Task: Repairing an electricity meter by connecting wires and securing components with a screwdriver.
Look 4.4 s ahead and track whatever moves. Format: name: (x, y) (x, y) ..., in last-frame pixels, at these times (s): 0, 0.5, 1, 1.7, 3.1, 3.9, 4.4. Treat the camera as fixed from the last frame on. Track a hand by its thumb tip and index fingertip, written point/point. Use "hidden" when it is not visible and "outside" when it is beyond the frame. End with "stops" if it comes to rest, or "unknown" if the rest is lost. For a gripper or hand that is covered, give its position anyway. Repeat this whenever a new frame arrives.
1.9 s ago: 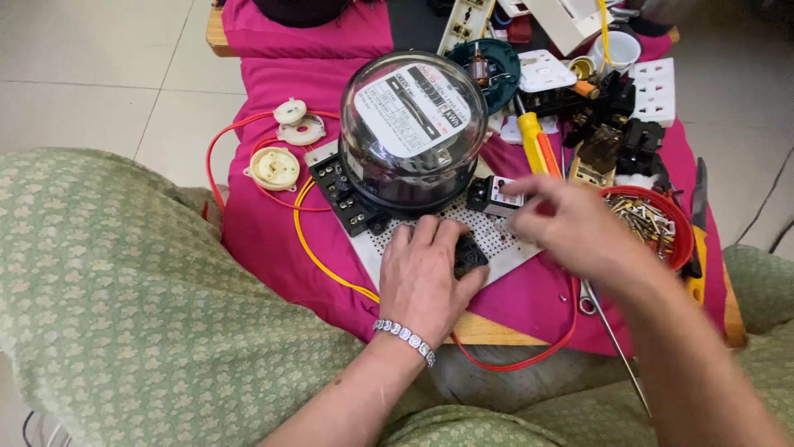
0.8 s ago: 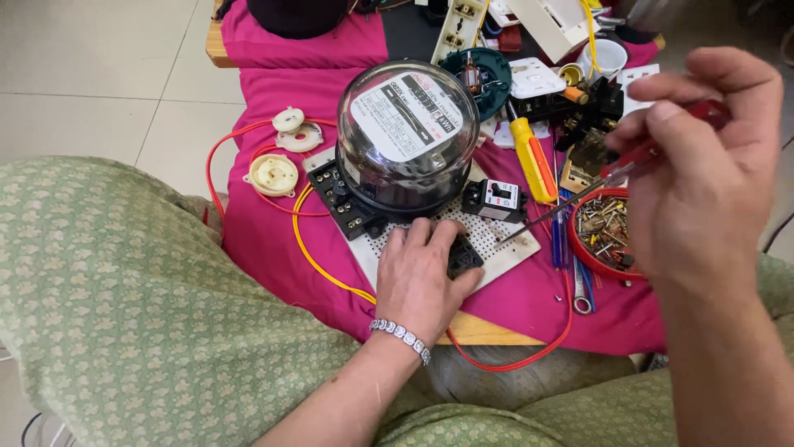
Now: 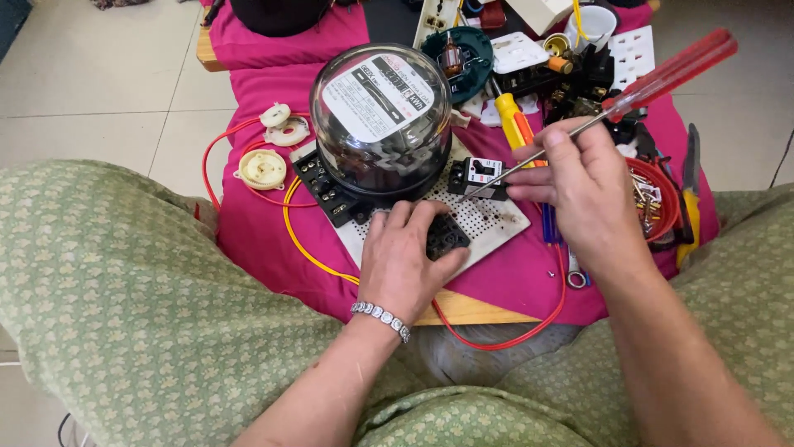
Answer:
long screwdriver with red handle: (604, 117) (571, 119) (530, 110) (504, 106) (514, 106) (475, 101) (454, 109)
left hand: (459, 252)/(442, 212) (460, 254)/(439, 211) (459, 254)/(440, 213) (467, 247)/(440, 211) (456, 218)/(447, 217) (460, 214)/(455, 214) (456, 210)/(452, 212)
right hand: (555, 135)/(545, 135) (517, 152)/(521, 143) (488, 157)/(494, 143) (461, 151)/(479, 153) (469, 170)/(480, 168) (452, 165)/(466, 165) (446, 166)/(458, 159)

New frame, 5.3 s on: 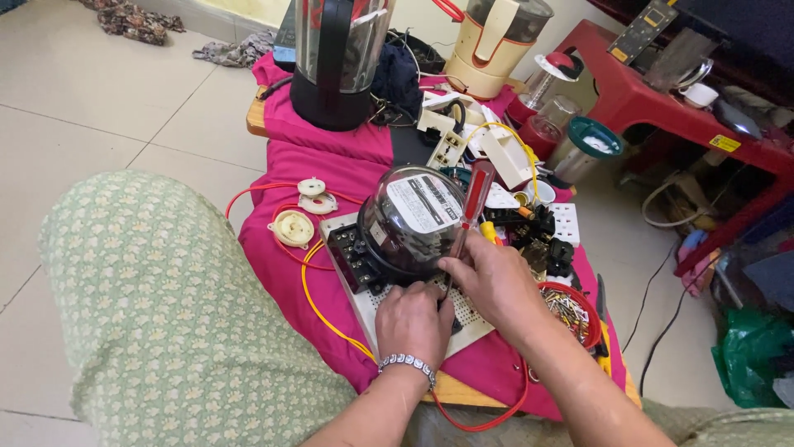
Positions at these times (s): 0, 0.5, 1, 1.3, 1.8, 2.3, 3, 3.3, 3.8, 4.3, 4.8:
long screwdriver with red handle: (464, 228) (454, 231) (470, 233) (480, 236) (481, 239) (483, 237) (485, 238) (481, 237) (500, 233) (501, 248) (500, 247)
right hand: (447, 267)/(459, 266) (439, 269)/(451, 269) (456, 268)/(463, 274) (463, 271)/(471, 276) (465, 272)/(471, 276) (464, 270)/(472, 276) (471, 278)/(463, 272) (469, 281)/(462, 274) (503, 210)/(490, 187) (507, 182)/(496, 204) (500, 178)/(480, 188)

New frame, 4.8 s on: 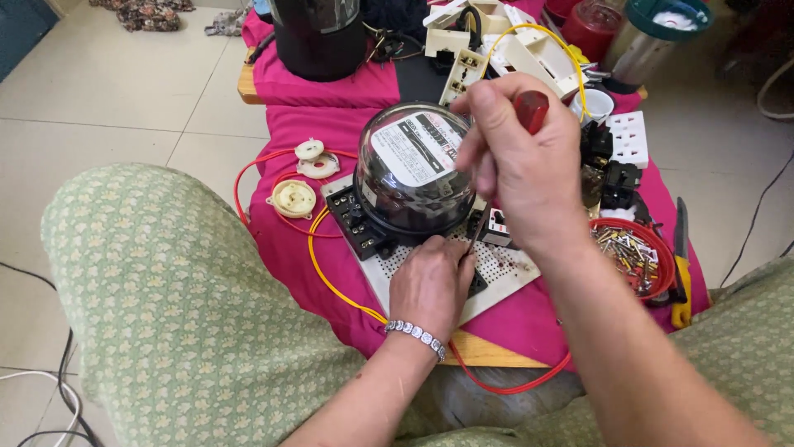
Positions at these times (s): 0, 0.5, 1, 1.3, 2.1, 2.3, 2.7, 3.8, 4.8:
long screwdriver with red handle: (499, 184) (496, 175) (499, 168) (505, 168) (503, 181) (501, 179) (500, 177) (508, 186) (525, 187)
left hand: (467, 259)/(464, 253) (470, 258)/(463, 256) (467, 258)/(464, 258) (468, 257)/(463, 255) (471, 258)/(467, 255) (469, 258)/(464, 255) (470, 259)/(466, 254) (467, 263)/(464, 257) (474, 291)/(449, 258)
right hand: (483, 89)/(465, 108) (499, 102)/(466, 66) (485, 73)/(476, 105) (497, 75)/(456, 100) (472, 111)/(490, 125) (474, 110)/(453, 96) (467, 103)/(459, 105) (520, 73)/(490, 119) (556, 76)/(523, 109)

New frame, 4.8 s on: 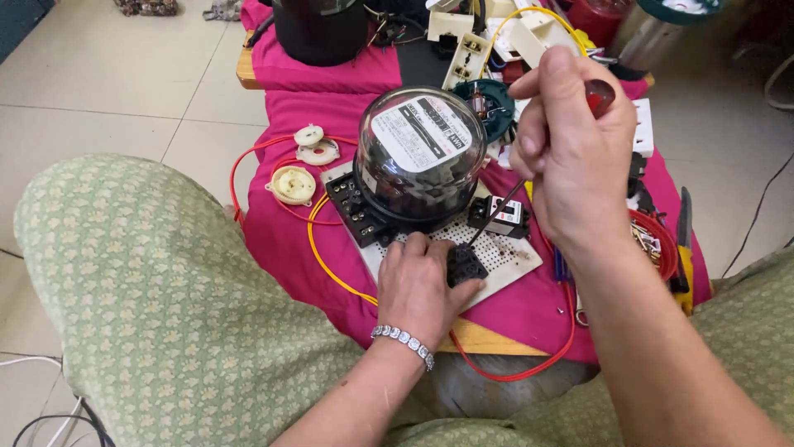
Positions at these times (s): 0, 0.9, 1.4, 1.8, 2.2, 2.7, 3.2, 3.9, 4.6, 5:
long screwdriver with red handle: (528, 175) (511, 156) (510, 156) (509, 161) (516, 165) (495, 165) (492, 168) (531, 199) (476, 231) (470, 245)
left hand: (474, 283)/(449, 249) (468, 249)/(464, 241) (466, 247)/(463, 241) (464, 248)/(464, 239) (467, 251)/(468, 239) (464, 249)/(463, 244) (457, 257)/(456, 242) (419, 324)/(401, 277) (416, 322)/(395, 280) (429, 311)/(424, 281)
right hand: (564, 57)/(528, 94) (521, 27)/(490, 74) (529, 39)/(489, 81) (516, 47)/(496, 78) (536, 38)/(503, 103) (477, 58)/(448, 96) (482, 78)/(489, 56) (490, 219)/(480, 215) (444, 258)/(437, 248) (435, 274)/(424, 258)

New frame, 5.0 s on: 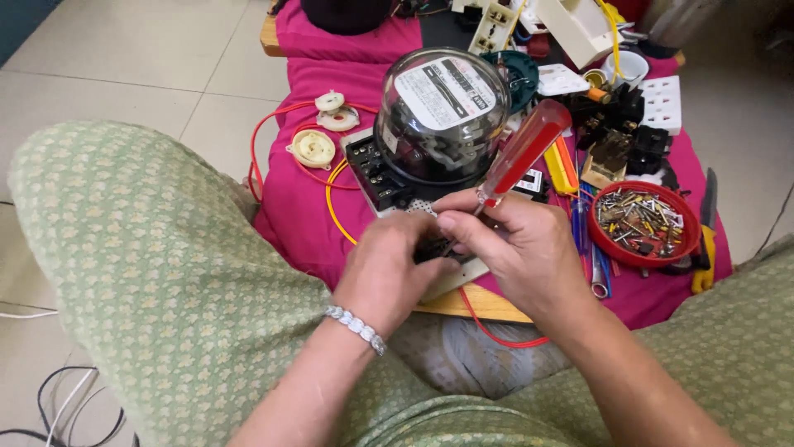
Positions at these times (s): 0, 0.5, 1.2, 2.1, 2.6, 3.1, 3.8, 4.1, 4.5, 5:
long screwdriver with red handle: (486, 199) (483, 179) (489, 172) (486, 175) (483, 183) (485, 182) (642, 158) (619, 195) (623, 233) (659, 237)
left hand: (443, 268)/(439, 241) (445, 267)/(446, 256) (471, 249)/(460, 208) (460, 222)/(456, 206) (452, 230)/(457, 207) (453, 237)/(456, 209) (342, 203)/(344, 196) (379, 221)/(387, 209) (440, 285)/(415, 233) (433, 278)/(416, 235)
right hand: (451, 226)/(441, 211) (447, 187)/(427, 146) outside/(478, 120) (456, 45)/(433, 119) (465, 41)/(431, 104) (488, 40)/(447, 127) (653, 54)/(641, 71) (719, 102)/(655, 121) (676, 181)/(647, 188) (689, 217)/(678, 216)

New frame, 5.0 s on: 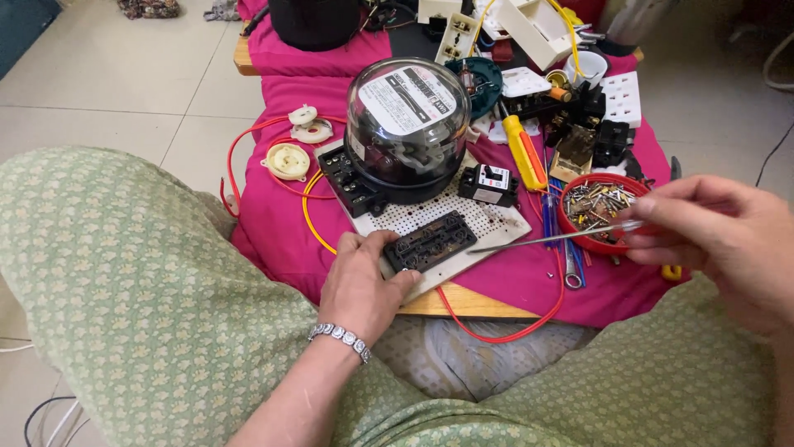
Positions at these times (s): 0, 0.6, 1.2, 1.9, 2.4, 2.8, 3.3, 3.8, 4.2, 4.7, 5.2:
long screwdriver with red handle: (623, 226) (617, 182) (549, 127) (531, 116) (507, 99) (517, 91) (510, 94) (502, 104) (513, 95) (516, 86) (511, 109)
left hand: (410, 278)/(392, 237) (461, 252)/(451, 210) (464, 252)/(446, 213) (461, 253)/(445, 213) (458, 249)/(449, 208) (459, 251)/(448, 209) (459, 250)/(442, 210) (459, 252)/(443, 212) (487, 197)/(477, 157) (496, 160)/(495, 154) (490, 153)/(492, 149)
right hand: (648, 204)/(639, 204) (664, 136)/(665, 158) (563, 47)/(587, 76) (531, 37)/(562, 63) (492, 46)/(519, 48) (504, 23)/(540, 55) outside/(523, 37) (489, 22)/(502, 46) (498, 13)/(515, 47) (493, 35)/(491, 37) (518, 114)/(525, 100)

